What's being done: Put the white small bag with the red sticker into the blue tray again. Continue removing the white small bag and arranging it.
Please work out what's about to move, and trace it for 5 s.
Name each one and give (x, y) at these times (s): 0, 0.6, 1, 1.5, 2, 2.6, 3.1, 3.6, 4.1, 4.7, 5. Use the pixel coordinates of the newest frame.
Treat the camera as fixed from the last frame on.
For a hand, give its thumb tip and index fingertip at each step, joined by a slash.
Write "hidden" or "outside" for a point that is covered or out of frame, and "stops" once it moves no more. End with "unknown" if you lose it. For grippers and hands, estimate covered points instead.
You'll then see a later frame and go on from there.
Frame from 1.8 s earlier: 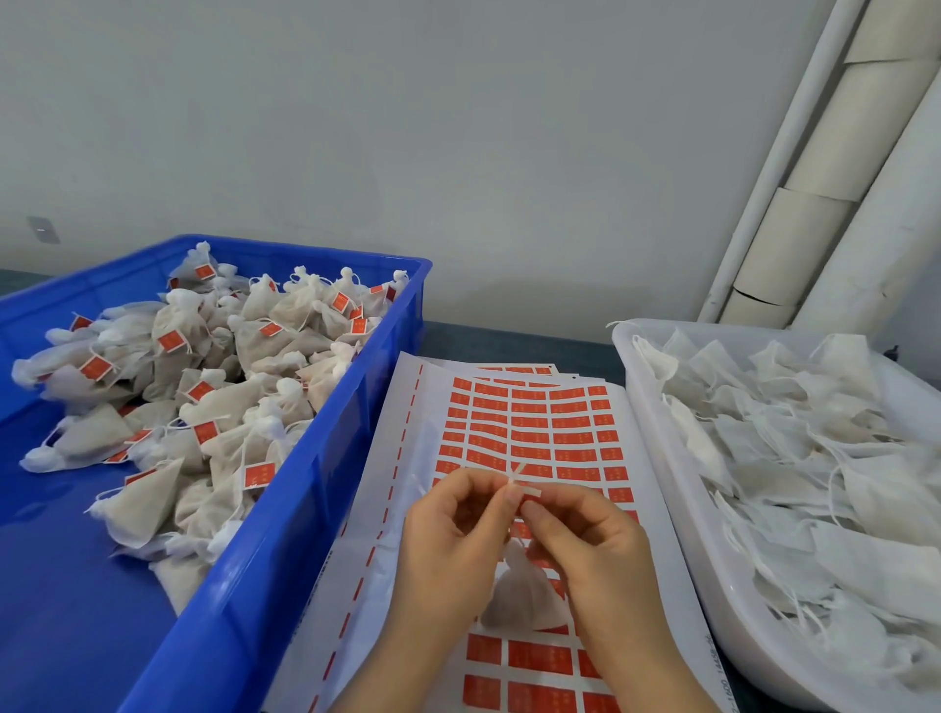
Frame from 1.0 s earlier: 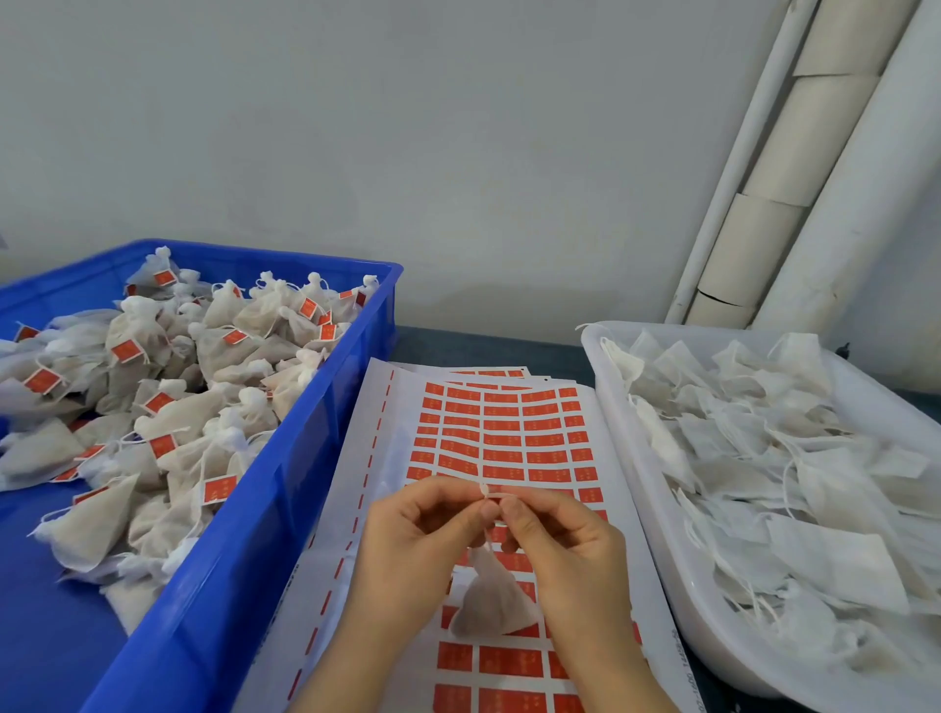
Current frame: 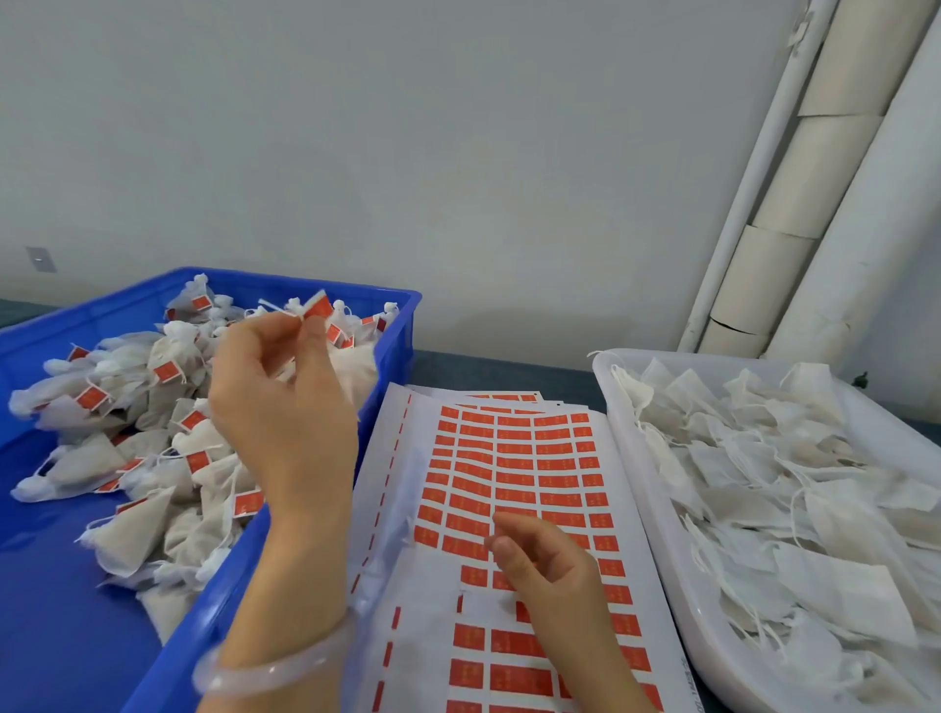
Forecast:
small white drawstring bag with red sticker: (350, 370) (312, 382) (291, 388) (267, 395) stops
small white drawstring bag: (673, 472) (673, 472) (673, 472) (670, 468) (667, 464) (696, 448) (642, 404) (491, 550) (475, 542) (477, 548) (479, 559)
left hand: (309, 305)/(303, 314) (333, 402)/(313, 383) (354, 396)/(329, 414) (503, 426)/(499, 402) (556, 589)/(532, 531) (549, 576)/(530, 530) (532, 496)/(526, 472) (499, 497)/(501, 491) (481, 495)/(474, 489) (498, 514)/(486, 486) (502, 522)/(504, 502)
right hand: (493, 539)/(488, 519) (503, 532)/(490, 520) (497, 528)/(490, 523) (560, 449)/(559, 431) (686, 466)/(688, 499) (713, 430)/(709, 434) (670, 365)/(653, 380) (501, 485)/(495, 505) (467, 521)/(498, 503) (485, 508)/(493, 495) (483, 522)/(481, 488)

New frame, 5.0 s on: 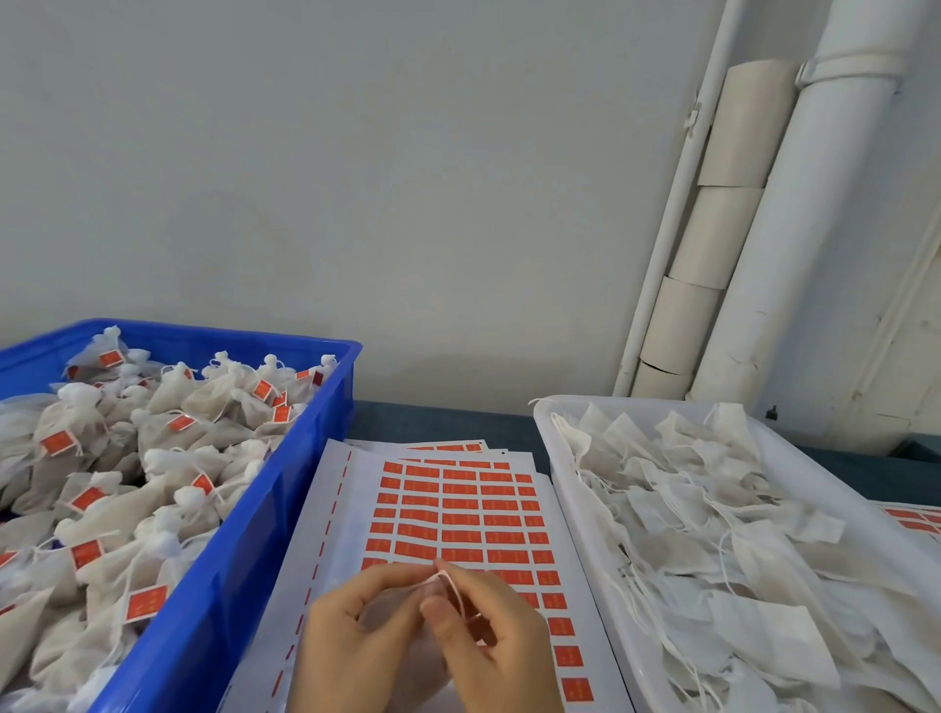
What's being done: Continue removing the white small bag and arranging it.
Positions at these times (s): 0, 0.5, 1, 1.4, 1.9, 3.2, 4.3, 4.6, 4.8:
small white drawstring bag: (416, 647) (406, 636) (402, 651) (405, 670) (412, 676) (418, 643) (441, 632) (455, 635) (452, 653)
left hand: (444, 596)/(444, 575) (448, 567)/(465, 593) (419, 595)/(416, 616) (412, 605)/(415, 627) (428, 593)/(437, 606) (437, 579)/(425, 590) (449, 589)/(452, 572) (472, 600)/(459, 580) (477, 622)/(462, 585)
right hand: (418, 607)/(419, 562) (437, 581)/(441, 590) (498, 548)/(487, 568) (506, 547)/(490, 569) (518, 545)/(486, 562) (433, 593)/(433, 621) (424, 600)/(422, 603) (435, 580)/(432, 587) (439, 587)/(437, 601)

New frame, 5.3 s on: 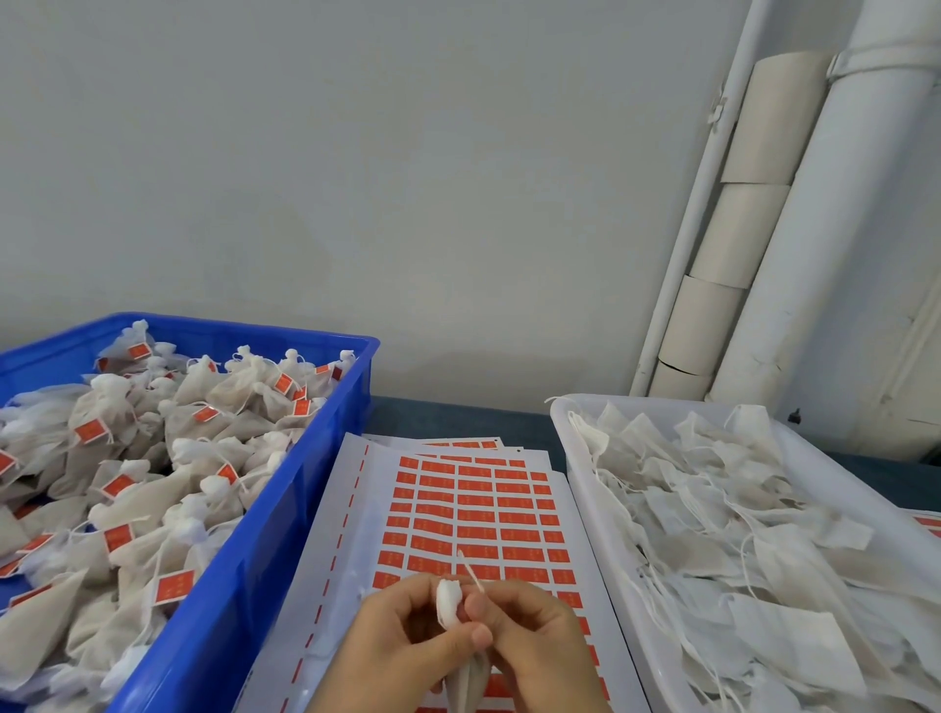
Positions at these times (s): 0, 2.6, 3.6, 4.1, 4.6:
left hand: (493, 623)/(483, 585) (470, 601)/(478, 596) (473, 600)/(476, 585) (478, 596)/(476, 580) (466, 590)/(461, 584)
right hand: (451, 594)/(449, 594) (454, 582)/(463, 599) (474, 588)/(460, 578) (483, 587)/(462, 596) (464, 617)/(444, 594)

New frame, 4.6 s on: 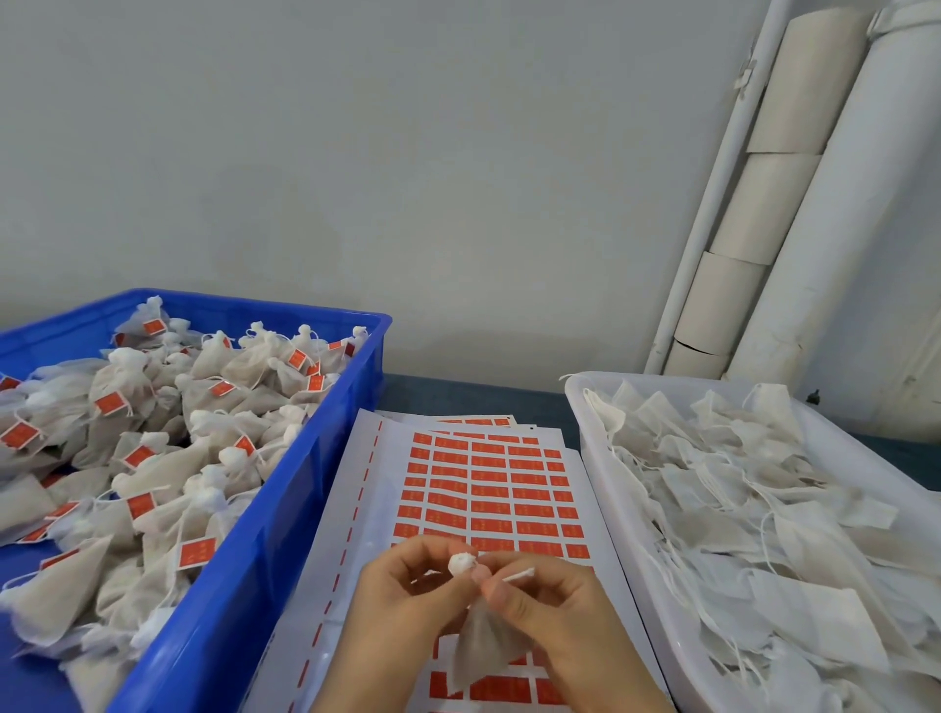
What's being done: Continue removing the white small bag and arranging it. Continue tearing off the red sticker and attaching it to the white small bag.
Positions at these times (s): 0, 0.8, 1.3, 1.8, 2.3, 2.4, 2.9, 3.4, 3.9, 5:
small white drawstring bag: (485, 637) (499, 644) (467, 625) (485, 616) (482, 609) (477, 608) (454, 609) (465, 620) (474, 595) (475, 633)
left hand: (482, 562)/(477, 555) (486, 586)/(486, 562) (472, 555)/(460, 564) (497, 589)/(485, 540) (503, 575)/(495, 547) (497, 575)/(478, 517) (452, 566)/(444, 521) (478, 563)/(485, 559) (488, 550)/(505, 571) (516, 597)/(515, 570)
right hand: (482, 586)/(461, 565) (495, 579)/(479, 586) (422, 637)/(420, 615) (469, 564)/(465, 574) (473, 565)/(469, 578) (459, 575)/(454, 588) (437, 603)/(432, 610) (449, 593)/(435, 602) (470, 584)/(460, 580) (488, 573)/(497, 581)

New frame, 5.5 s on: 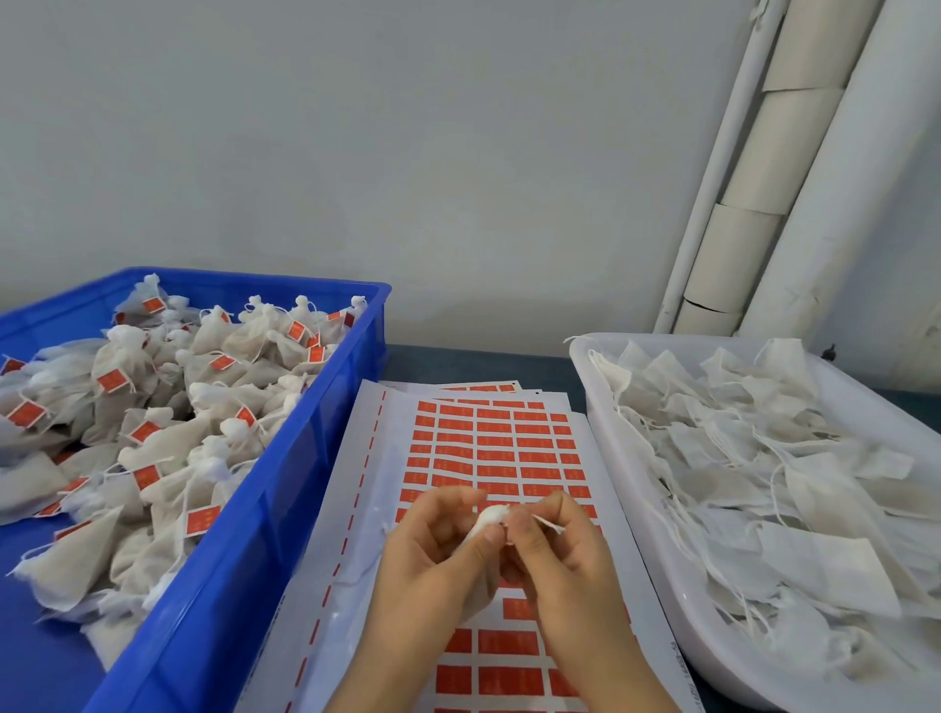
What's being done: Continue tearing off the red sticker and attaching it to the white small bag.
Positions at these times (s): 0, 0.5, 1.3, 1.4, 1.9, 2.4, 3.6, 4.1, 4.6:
small white drawstring bag: (482, 573) (487, 613) (504, 601) (507, 596) (496, 597) (488, 620) (487, 596) (494, 581) (483, 598)
left hand: (508, 521)/(503, 495) (502, 541)/(503, 540) (490, 531)/(513, 523) (491, 534)/(514, 538) (477, 528)/(493, 541) (472, 561)/(490, 578) (473, 540)/(499, 553) (469, 521)/(488, 517) (508, 537)/(482, 515)
right hand: (507, 518)/(500, 519) (485, 528)/(492, 544) (485, 546)/(504, 494) (482, 539)/(512, 488) (480, 540)/(484, 550) (496, 552)/(485, 554) (463, 547)/(469, 528) (497, 515)/(490, 528) (494, 517)/(490, 529)

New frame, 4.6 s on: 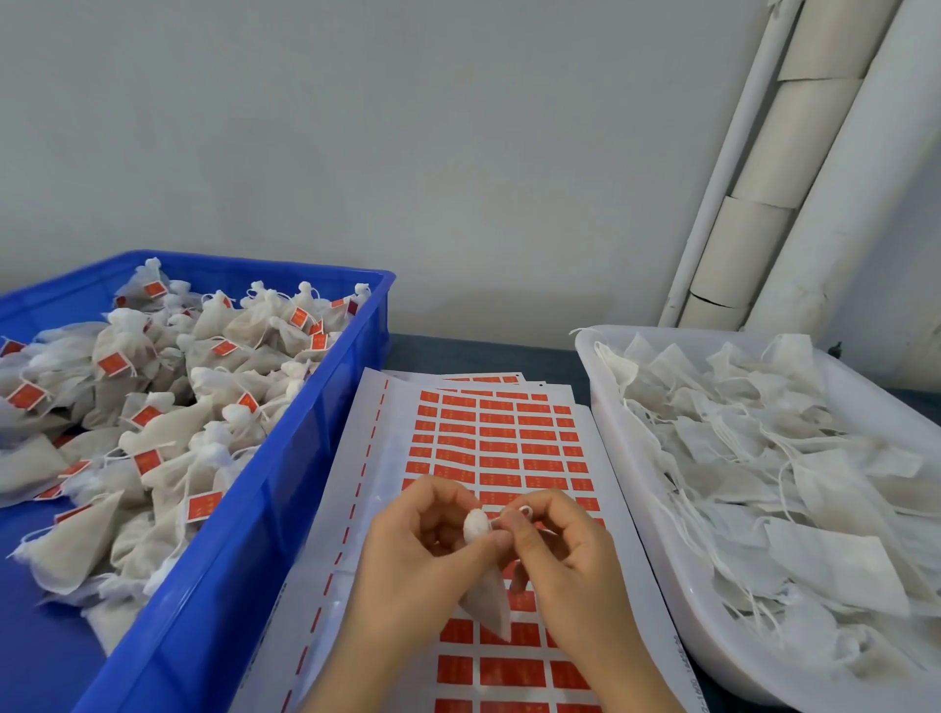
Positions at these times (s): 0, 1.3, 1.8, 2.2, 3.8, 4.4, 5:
left hand: (513, 528)/(487, 505) (517, 546)/(508, 547) unknown

